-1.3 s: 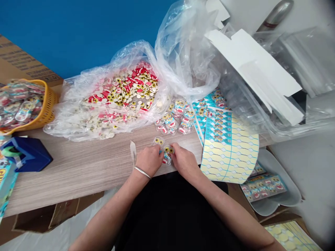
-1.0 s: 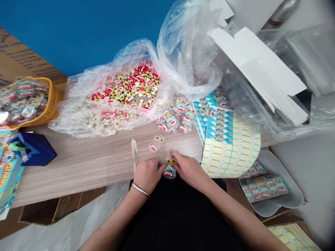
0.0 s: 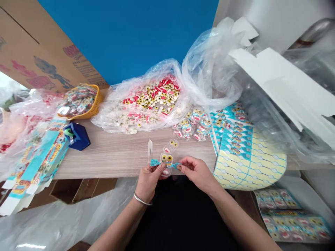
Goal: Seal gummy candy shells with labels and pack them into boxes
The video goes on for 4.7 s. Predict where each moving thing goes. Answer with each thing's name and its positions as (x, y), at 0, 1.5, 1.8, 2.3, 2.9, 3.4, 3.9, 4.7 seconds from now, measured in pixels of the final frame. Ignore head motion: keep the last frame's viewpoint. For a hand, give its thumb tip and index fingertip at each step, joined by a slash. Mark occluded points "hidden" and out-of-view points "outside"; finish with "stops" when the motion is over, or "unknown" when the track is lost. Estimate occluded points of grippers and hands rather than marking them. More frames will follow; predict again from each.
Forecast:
clear gummy candy shell: (166, 165) (171, 159) (157, 153) (132, 106) hidden hidden (250, 117) (250, 117)
blue printed label strip: (166, 165) (177, 158) (168, 153) hidden hidden hidden hidden hidden
yellow sheet of blue labels: (248, 156) (248, 156) (248, 156) (248, 156) (249, 156) (258, 157) (258, 155) (260, 159)
left hand: (168, 164)/(166, 168) (176, 155)/(176, 155) (166, 152)/(168, 153) (154, 117)/(149, 112) (209, 120)/(207, 121) (224, 160)/(223, 157) (227, 156)/(226, 153) (220, 150)/(221, 146)
right hand: (177, 166)/(179, 166) (179, 155)/(179, 156) (169, 152)/(168, 152) (176, 148)/(174, 150) (231, 155)/(232, 150) (232, 157)/(231, 151) (231, 150)/(227, 152) (235, 149)/(231, 152)

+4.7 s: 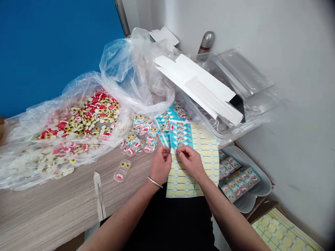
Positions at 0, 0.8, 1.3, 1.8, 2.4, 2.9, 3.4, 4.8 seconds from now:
clear gummy candy shell: (122, 171) (122, 171) (122, 171) (122, 171) (122, 171) (122, 171) (122, 171) (117, 177)
yellow sheet of blue labels: (193, 158) (190, 154) (190, 154) (189, 154) (190, 155) (192, 158) (193, 164) (190, 167)
left hand: (170, 155)/(170, 151) (176, 150)/(172, 152) (177, 150)/(173, 153) (178, 154)/(174, 157) (173, 154)/(170, 157) (174, 165)/(175, 159) (169, 162)/(171, 154) (70, 179)/(77, 181)
right hand: (179, 152)/(177, 155) (177, 153)/(176, 156) (178, 154)/(176, 157) (176, 158)/(176, 159) (181, 155)/(178, 158) (179, 157)/(177, 159) (183, 150)/(184, 153) (118, 185)/(118, 170)

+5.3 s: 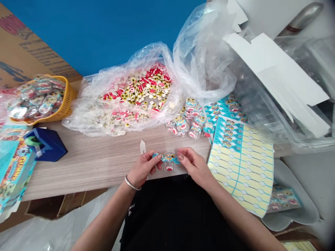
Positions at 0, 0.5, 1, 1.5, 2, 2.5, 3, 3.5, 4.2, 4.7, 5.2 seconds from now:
clear gummy candy shell: (169, 162) (170, 162) (170, 162) (165, 168) (153, 179) (158, 166) (182, 153) (177, 147) (203, 166) (192, 151) (196, 157)
blue printed label strip: (167, 158) (169, 162) (170, 162) (164, 167) (151, 181) (158, 166) (181, 153) (176, 147) (199, 165) (189, 153) (195, 157)
left hand: (163, 155)/(160, 162) (165, 160)/(159, 169) (165, 160)/(160, 169) (159, 167)/(150, 162) (150, 185)/(150, 185) (156, 169)/(153, 162) (182, 155)/(173, 148) (179, 149)/(171, 144) (203, 167)/(200, 161) unknown
right hand: (180, 156)/(178, 153) (178, 159)/(179, 159) (178, 160)/(176, 158) (170, 164)/(172, 160) (156, 179)/(157, 176) (161, 164)/(167, 164) (187, 153)/(187, 150) (193, 149)/(194, 134) (209, 172)/(203, 161) (202, 148)/(194, 147) (202, 154)/(197, 154)

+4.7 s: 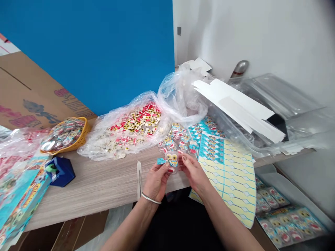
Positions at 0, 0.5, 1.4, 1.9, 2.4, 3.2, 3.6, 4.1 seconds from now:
clear gummy candy shell: (172, 162) (175, 166) (159, 161) (157, 152) (158, 151) (159, 149) stops
blue printed label strip: (171, 164) (174, 167) (159, 161) (157, 153) (158, 152) (160, 149) hidden hidden
yellow sheet of blue labels: (226, 176) (226, 176) (226, 176) (229, 170) outside (252, 168) (236, 156) (231, 153)
right hand: (178, 158)/(175, 160) (178, 163)/(177, 165) (184, 164)/(185, 159) (210, 171)/(208, 161) outside (226, 166)/(219, 162) (216, 156)/(214, 149) (202, 157)/(208, 147)

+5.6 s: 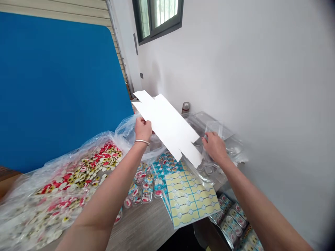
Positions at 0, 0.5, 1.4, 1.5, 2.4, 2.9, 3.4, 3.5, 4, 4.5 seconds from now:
white flat box blank: hidden (168, 131) (174, 135) (180, 133) (181, 143) (109, 171) outside outside outside outside
white flat box blank: hidden (170, 137) (172, 143) (176, 143) (164, 131) stops
clear plastic tray: (213, 143) (226, 151) (226, 151) (226, 151) (226, 151) (226, 151) hidden hidden hidden hidden
right hand: (204, 138)/(204, 136) (165, 150)/(167, 148) (177, 136)/(179, 141) (183, 132)/(183, 137) (169, 143)/(174, 147) (119, 210)/(115, 209) outside outside (91, 239)/(80, 245) outside

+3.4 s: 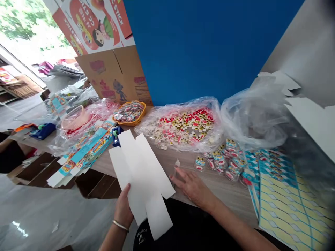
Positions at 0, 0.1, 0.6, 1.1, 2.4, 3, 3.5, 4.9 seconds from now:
white flat box blank: (141, 180) (141, 180) (161, 148) (164, 158) (163, 161) (162, 160) (162, 159) (160, 154)
left hand: (134, 184)/(137, 180) (134, 185)/(135, 181) (141, 156)/(143, 150) (151, 181)/(160, 179) (172, 189)/(173, 186) (159, 184)/(162, 187) (168, 182)/(169, 181) (161, 184)/(164, 188)
right hand: (185, 182)/(171, 177) (179, 184)/(165, 181) (184, 163)/(177, 161) (180, 178)/(180, 178) (184, 185)/(180, 185) (177, 182)/(176, 182) (176, 182)/(174, 184) (178, 184)/(169, 181)

